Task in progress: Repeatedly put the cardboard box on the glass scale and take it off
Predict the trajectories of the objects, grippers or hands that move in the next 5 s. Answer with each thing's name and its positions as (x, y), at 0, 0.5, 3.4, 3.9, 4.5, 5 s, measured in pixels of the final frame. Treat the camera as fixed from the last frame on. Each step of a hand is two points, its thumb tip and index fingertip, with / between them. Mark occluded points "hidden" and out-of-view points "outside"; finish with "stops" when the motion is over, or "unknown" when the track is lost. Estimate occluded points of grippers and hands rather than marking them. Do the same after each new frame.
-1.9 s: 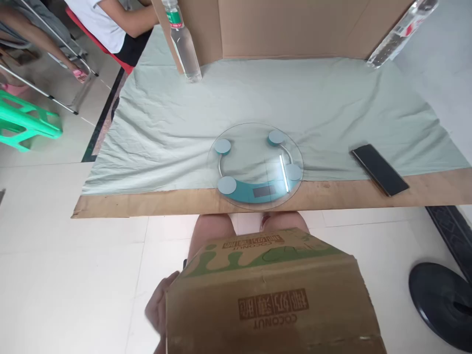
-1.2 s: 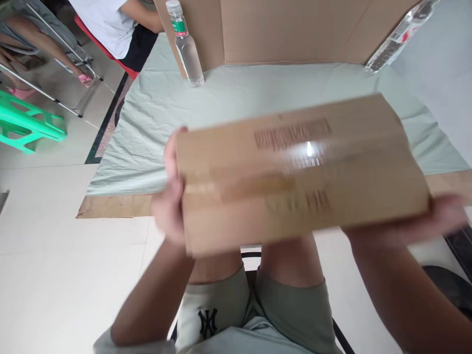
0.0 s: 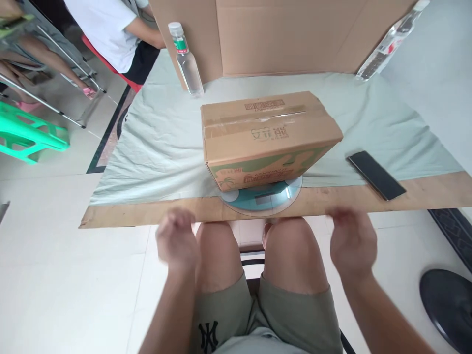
brown cardboard box with green print: (265, 140) (265, 140) (280, 306) (276, 215) (272, 134) (269, 137)
left hand: (177, 213)/(181, 223) (223, 250)/(214, 271) (184, 298)/(196, 260) unknown
right hand: (356, 216)/(339, 210) (291, 264)/(290, 272) unknown

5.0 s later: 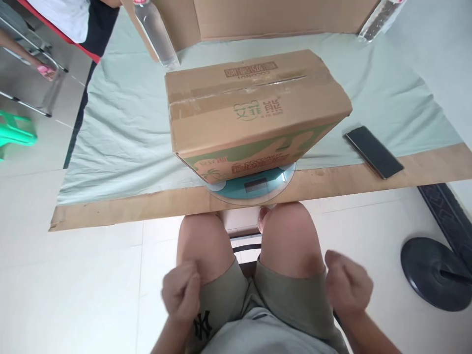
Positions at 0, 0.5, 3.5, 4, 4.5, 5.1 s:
brown cardboard box with green print: (254, 115) (254, 115) (273, 113) (255, 106) (257, 111) (257, 111)
left hand: (199, 267)/(186, 293) (215, 257)/(202, 279) (147, 140)/(185, 102) (185, 95)/(185, 73) (173, 235)/(173, 257) (213, 234)/(205, 256)
right hand: (324, 251)/(332, 274) (291, 250)/(287, 253) unknown

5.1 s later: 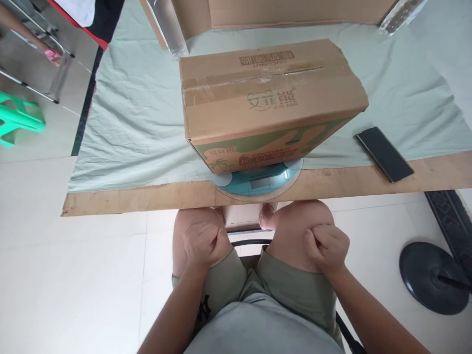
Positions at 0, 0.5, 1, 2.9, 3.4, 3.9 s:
left hand: (217, 228)/(209, 249) (246, 259)/(240, 265) (196, 209)/(194, 225) unknown
right hand: (309, 226)/(320, 249) (304, 229)/(314, 251) (314, 217)/(325, 236) unknown

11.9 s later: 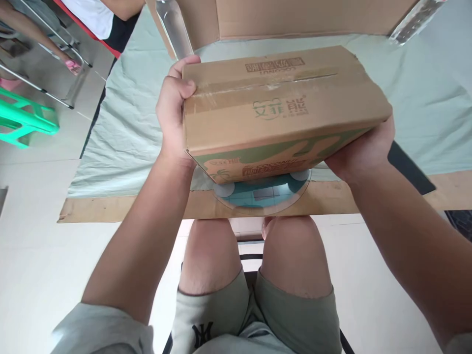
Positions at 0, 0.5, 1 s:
brown cardboard box with green print: (279, 113) (271, 120) (271, 120)
right hand: (368, 101)/(324, 81) (364, 241)/(370, 260) (298, 278)/(303, 294)

